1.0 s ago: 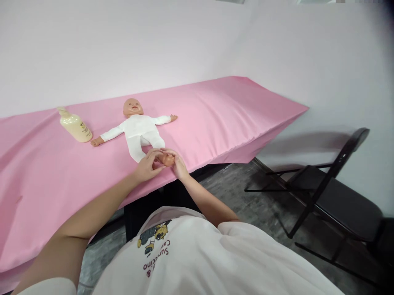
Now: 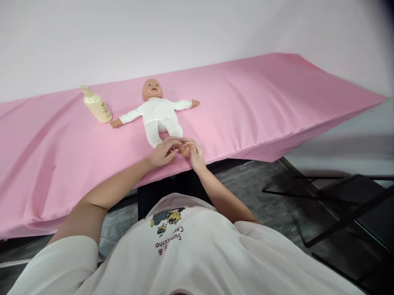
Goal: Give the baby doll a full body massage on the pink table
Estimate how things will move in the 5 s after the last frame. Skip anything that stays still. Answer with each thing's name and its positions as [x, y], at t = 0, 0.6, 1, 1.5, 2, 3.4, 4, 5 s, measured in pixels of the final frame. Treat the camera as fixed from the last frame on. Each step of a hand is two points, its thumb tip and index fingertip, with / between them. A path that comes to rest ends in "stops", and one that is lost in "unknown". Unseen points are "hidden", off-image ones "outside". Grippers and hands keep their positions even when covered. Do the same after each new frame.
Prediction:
right hand: [190, 145]/[182, 146] [189, 145]/[181, 146] [178, 153]/[180, 138] [183, 151]/[184, 142] [188, 148]/[183, 139] [185, 148]/[182, 150] [193, 146]/[182, 151] [186, 146]/[180, 153]

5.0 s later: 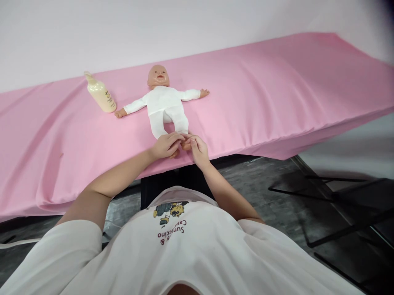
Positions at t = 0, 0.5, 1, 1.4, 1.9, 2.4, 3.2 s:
left hand: [179, 142]/[184, 142] [180, 144]/[185, 144] [185, 157]/[185, 159] [174, 137]/[180, 146] [136, 114]/[131, 109] [138, 115]/[128, 110] [125, 108]/[125, 110]
right hand: [192, 138]/[185, 145] [198, 134]/[190, 136] [189, 149]/[184, 133] [191, 134]/[185, 128] [201, 91]/[201, 92] [204, 85]/[204, 85] [209, 83]/[205, 86]

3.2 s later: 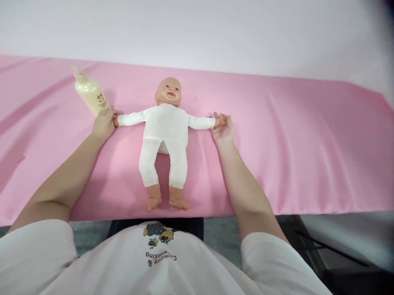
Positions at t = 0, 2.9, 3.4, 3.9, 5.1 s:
baby doll with white cloth body: [166, 125] [163, 116] [165, 119] [159, 125] [159, 125]
right hand: [227, 114]/[221, 116] [176, 134]/[181, 119] [177, 133]/[186, 116] [169, 145]/[167, 139] [158, 123]/[164, 108]

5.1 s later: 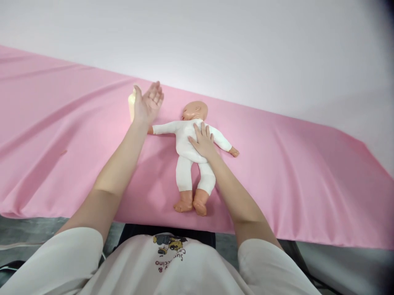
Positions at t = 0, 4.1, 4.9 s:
left hand: [135, 81]/[161, 84] [222, 147]/[230, 127] [219, 150]/[229, 130]

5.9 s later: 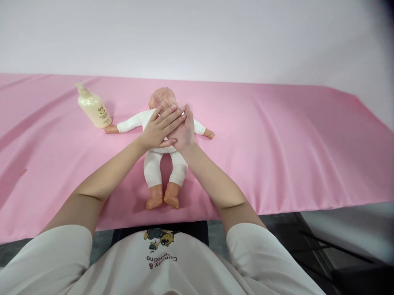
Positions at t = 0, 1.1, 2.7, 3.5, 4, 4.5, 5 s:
left hand: [178, 140]/[185, 117] [166, 128]/[165, 109] [164, 126]/[169, 130] [173, 140]/[178, 138] [172, 133]/[172, 141] [160, 118]/[165, 123] [163, 124]/[165, 112]
right hand: [150, 104]/[156, 98] [152, 119]/[156, 119] [166, 126]/[175, 116] [162, 115]/[156, 112] [163, 124]/[159, 115] [158, 139]/[168, 125] [156, 147]/[148, 149]

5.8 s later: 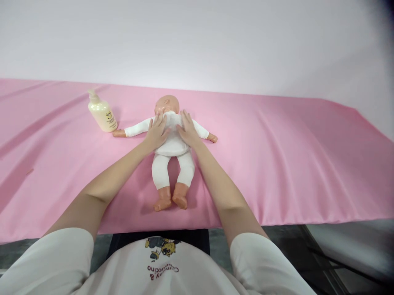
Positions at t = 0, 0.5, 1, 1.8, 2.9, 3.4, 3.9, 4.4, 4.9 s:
left hand: [169, 129]/[166, 116] [166, 129]/[161, 117] [165, 126]/[162, 117] [169, 130]/[175, 123] [173, 136]/[177, 141] unknown
right hand: [176, 123]/[180, 113] [169, 135]/[176, 122] [172, 129]/[175, 117] [157, 155]/[156, 142] [170, 127]/[168, 120] [172, 136]/[173, 133] [178, 143]/[171, 145] [176, 135]/[172, 133] [176, 127]/[172, 127]

